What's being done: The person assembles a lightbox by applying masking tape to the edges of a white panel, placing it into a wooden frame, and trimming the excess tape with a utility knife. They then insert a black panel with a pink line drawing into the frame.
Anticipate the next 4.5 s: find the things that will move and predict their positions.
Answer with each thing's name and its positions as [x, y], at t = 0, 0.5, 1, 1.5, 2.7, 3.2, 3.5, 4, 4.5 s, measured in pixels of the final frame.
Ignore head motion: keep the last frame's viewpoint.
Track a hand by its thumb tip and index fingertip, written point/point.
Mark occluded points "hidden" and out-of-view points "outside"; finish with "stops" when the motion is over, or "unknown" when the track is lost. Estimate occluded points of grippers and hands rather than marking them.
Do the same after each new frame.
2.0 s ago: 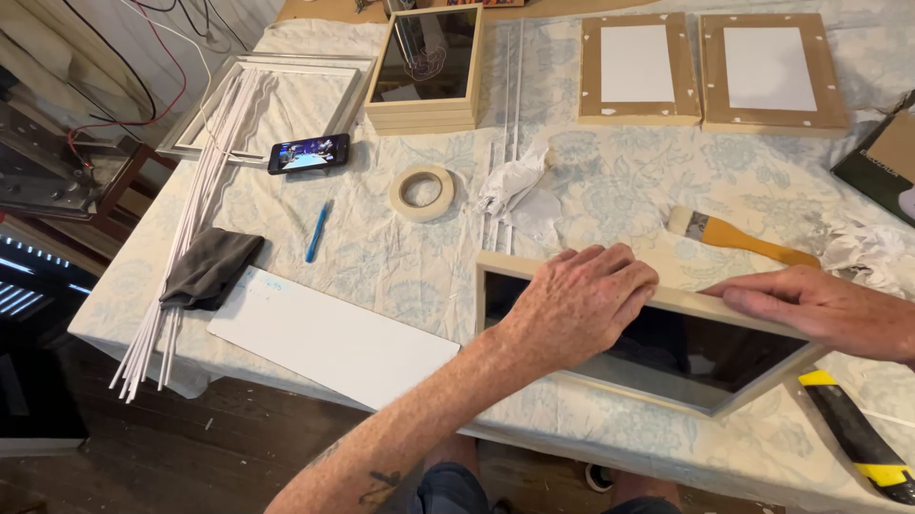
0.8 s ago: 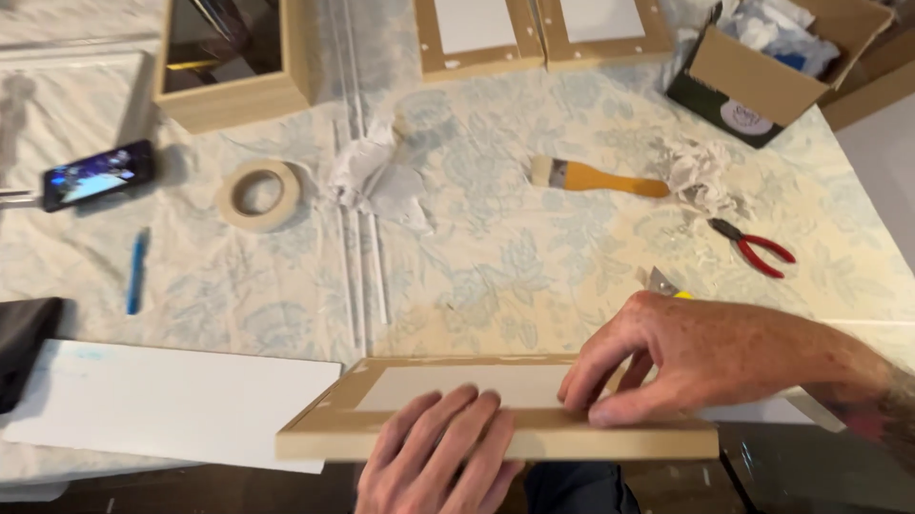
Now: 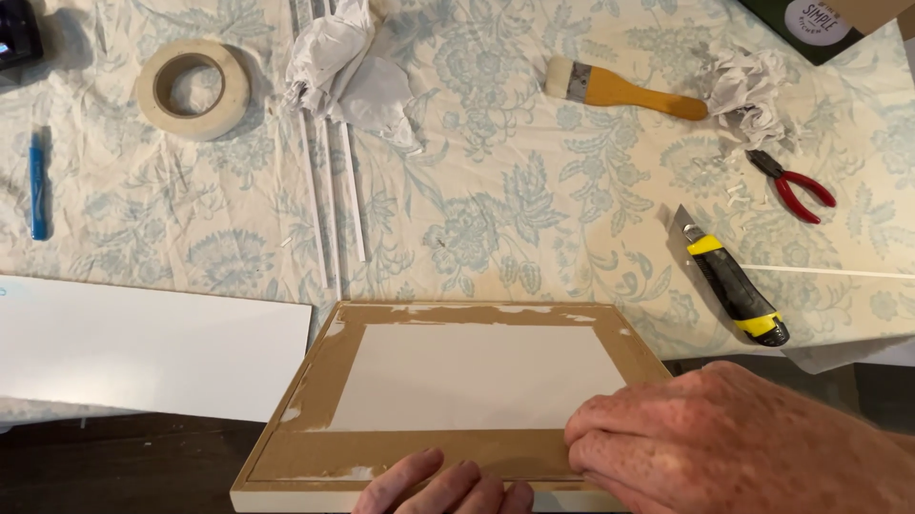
light wooden picture frame: [465, 411] [466, 413] [466, 461] [491, 427] [492, 416] [497, 420] [517, 367] [509, 327] [492, 308]
white backing board with brown tape border: [472, 383] [474, 384] [469, 374] [451, 338] [464, 336] [574, 239] [627, 191] [701, 125] outside
left hand: [523, 496]/[515, 489] [527, 502]/[521, 499] outside/[517, 502] outside/[521, 462] [521, 506]/[542, 502] outside/[526, 501] [550, 481]/[557, 482] [546, 464]/[550, 413] outside
right hand: [603, 470]/[596, 474] [596, 466]/[608, 462] [601, 450]/[611, 427] [601, 357]/[618, 364] [643, 375]/[587, 302] unknown

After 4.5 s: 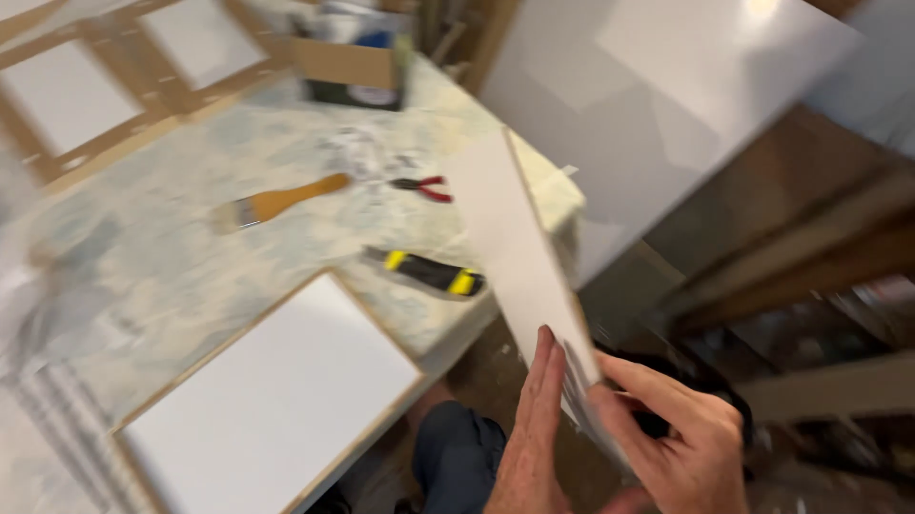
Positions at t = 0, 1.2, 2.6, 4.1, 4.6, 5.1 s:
white backing board with brown tape border: [532, 278] [577, 316] [625, 356] [637, 402] [646, 406] [667, 432]
left hand: [643, 485]/[557, 347] [617, 454]/[584, 390] [621, 495]/[616, 398] [614, 494]/[595, 420] [611, 508]/[597, 428] outside/[597, 441]
right hand: [600, 393]/[599, 359] [627, 435]/[613, 424] [654, 422]/[646, 418] [664, 366]/[662, 362] [637, 389]/[623, 381] [652, 410]/[634, 381]

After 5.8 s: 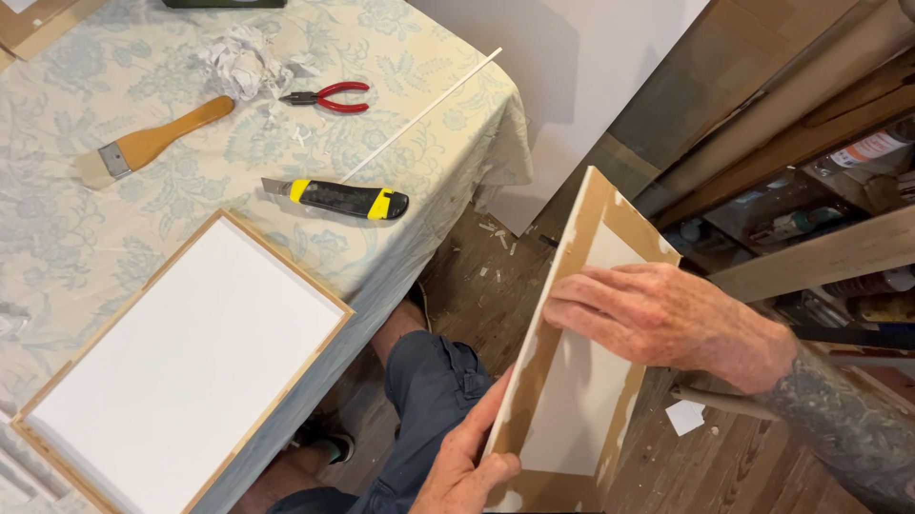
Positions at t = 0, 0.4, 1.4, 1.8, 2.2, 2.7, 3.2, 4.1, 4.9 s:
white backing board with brown tape border: [583, 357] [579, 354] [551, 326] [554, 319] [565, 330] [571, 329] [577, 328] [567, 339] [589, 319]
left hand: [514, 448]/[519, 364] [514, 457]/[523, 362] [522, 452]/[515, 356] [522, 444]/[509, 357] [525, 451]/[518, 361] [514, 461]/[513, 362] [498, 454]/[501, 354] [459, 401]/[484, 367] [480, 385]/[493, 356]
right hand: [577, 309]/[546, 308] [575, 323]/[547, 314] [542, 316]/[545, 316] [579, 315]/[561, 293] [549, 335]/[543, 321] [564, 352]/[567, 350] [568, 407]/[545, 386] [483, 412]/[481, 398] [572, 490]/[526, 506]

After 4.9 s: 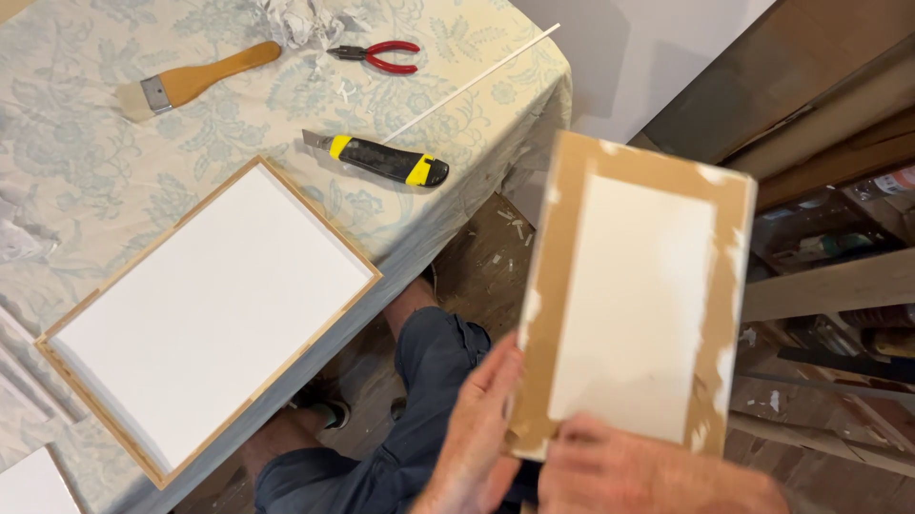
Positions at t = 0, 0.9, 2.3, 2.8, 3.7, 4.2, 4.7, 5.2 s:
white backing board with brown tape border: [635, 307] [589, 245] [602, 242] [605, 241] [612, 255] [611, 257] [615, 270] [626, 252]
left hand: [515, 359]/[527, 333] [484, 317]/[495, 285] [504, 332]/[513, 293] [512, 339]/[519, 296] [523, 343]/[532, 300] [525, 340]/[536, 298] [536, 347]/[545, 305] [520, 339]/[531, 301]
right hand: [594, 475]/[550, 484] outside [557, 468]/[522, 439] [544, 459]/[522, 443] [536, 462]/[532, 435] [542, 459]/[535, 429] [533, 459]/[527, 440] [548, 482]/[558, 478]

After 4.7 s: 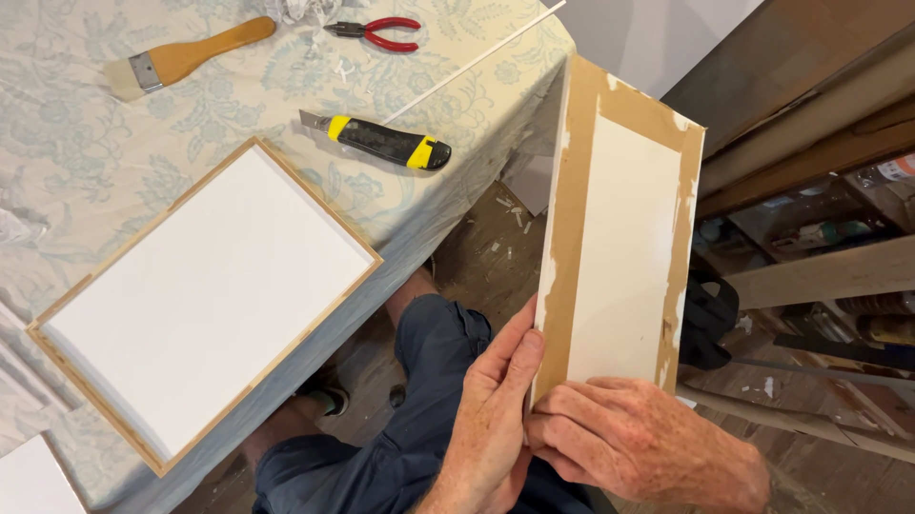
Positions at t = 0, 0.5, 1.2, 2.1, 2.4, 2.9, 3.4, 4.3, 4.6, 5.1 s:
white backing board with brown tape border: [620, 257] [631, 239] [606, 236] [610, 245] [613, 278] [622, 316] [629, 325] [613, 325] [624, 332] [644, 338]
left hand: [539, 337]/[547, 294] [522, 328]/[532, 290] [521, 329]/[530, 287] [501, 349]/[507, 303] [515, 371]/[528, 315] [510, 433]/[540, 334] [521, 426]/[555, 340] [522, 430]/[552, 336] [523, 431]/[559, 339] [526, 423]/[553, 344]
right hand: [536, 450]/[530, 431] [552, 474]/[562, 470] [579, 412]/[573, 414] [592, 490]/[552, 457] [541, 391]/[536, 365] [587, 402]/[538, 383] [597, 398]/[555, 380] [591, 394]/[550, 376] [572, 381]/[565, 382] [591, 383]/[604, 388]

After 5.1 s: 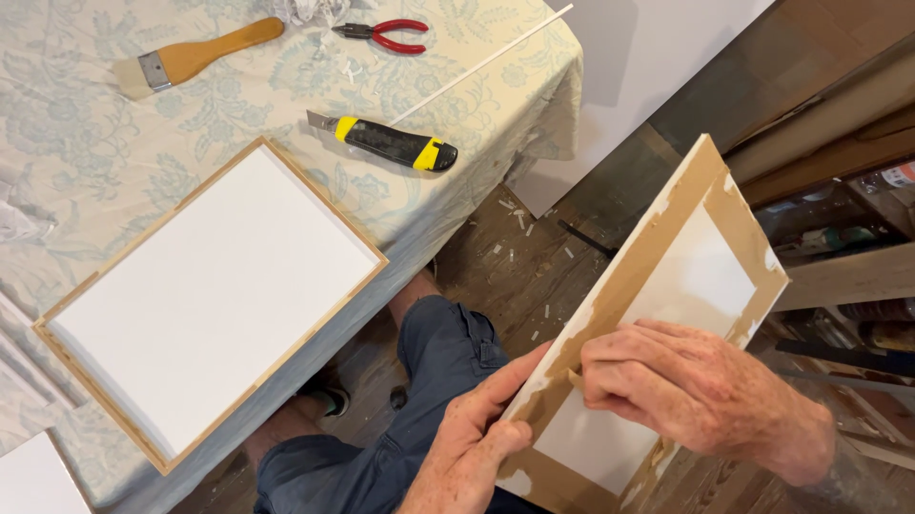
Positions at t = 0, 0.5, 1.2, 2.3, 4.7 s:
white backing board with brown tape border: [646, 343] [649, 344] [615, 322] [523, 288] [312, 395]
left hand: [528, 426]/[555, 347] [518, 419]/[543, 349] [463, 404]/[467, 334] [441, 410]/[424, 350] unknown
right hand: [593, 387]/[606, 392] [823, 305]/[794, 311] [783, 409]/[770, 381] [636, 364]/[635, 321] [573, 340]/[584, 331]

